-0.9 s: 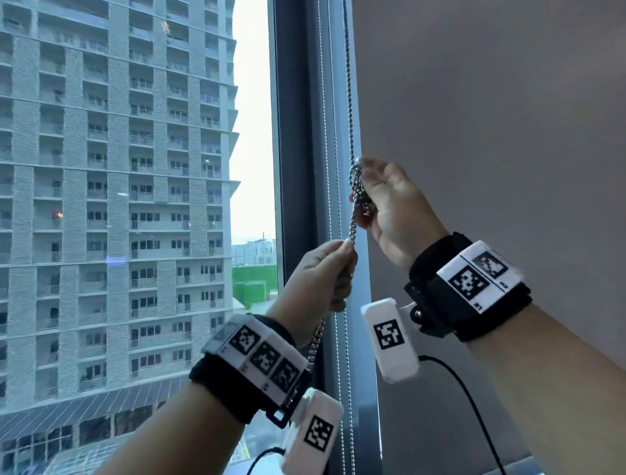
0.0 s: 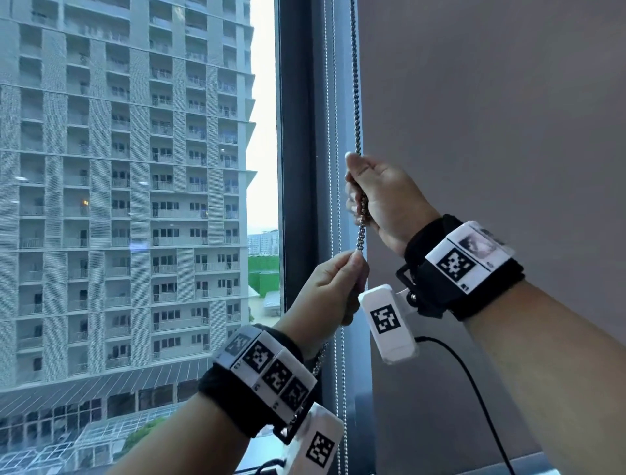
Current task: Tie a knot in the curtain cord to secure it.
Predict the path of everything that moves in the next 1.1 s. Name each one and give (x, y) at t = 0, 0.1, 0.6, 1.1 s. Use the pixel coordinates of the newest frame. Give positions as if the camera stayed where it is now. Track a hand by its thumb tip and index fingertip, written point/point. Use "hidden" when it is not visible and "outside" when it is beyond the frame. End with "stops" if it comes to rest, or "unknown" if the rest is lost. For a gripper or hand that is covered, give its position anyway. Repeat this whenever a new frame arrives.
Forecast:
metal beaded curtain cord: (362, 207) (365, 207) (380, 183) (385, 195)
left hand: (360, 254)/(357, 288) (361, 253)/(361, 288) (365, 265)/(377, 290) (376, 273)/(390, 284)
right hand: (346, 152)/(350, 180) (350, 153)/(353, 180) (362, 182)/(358, 171) (367, 199)/(375, 167)

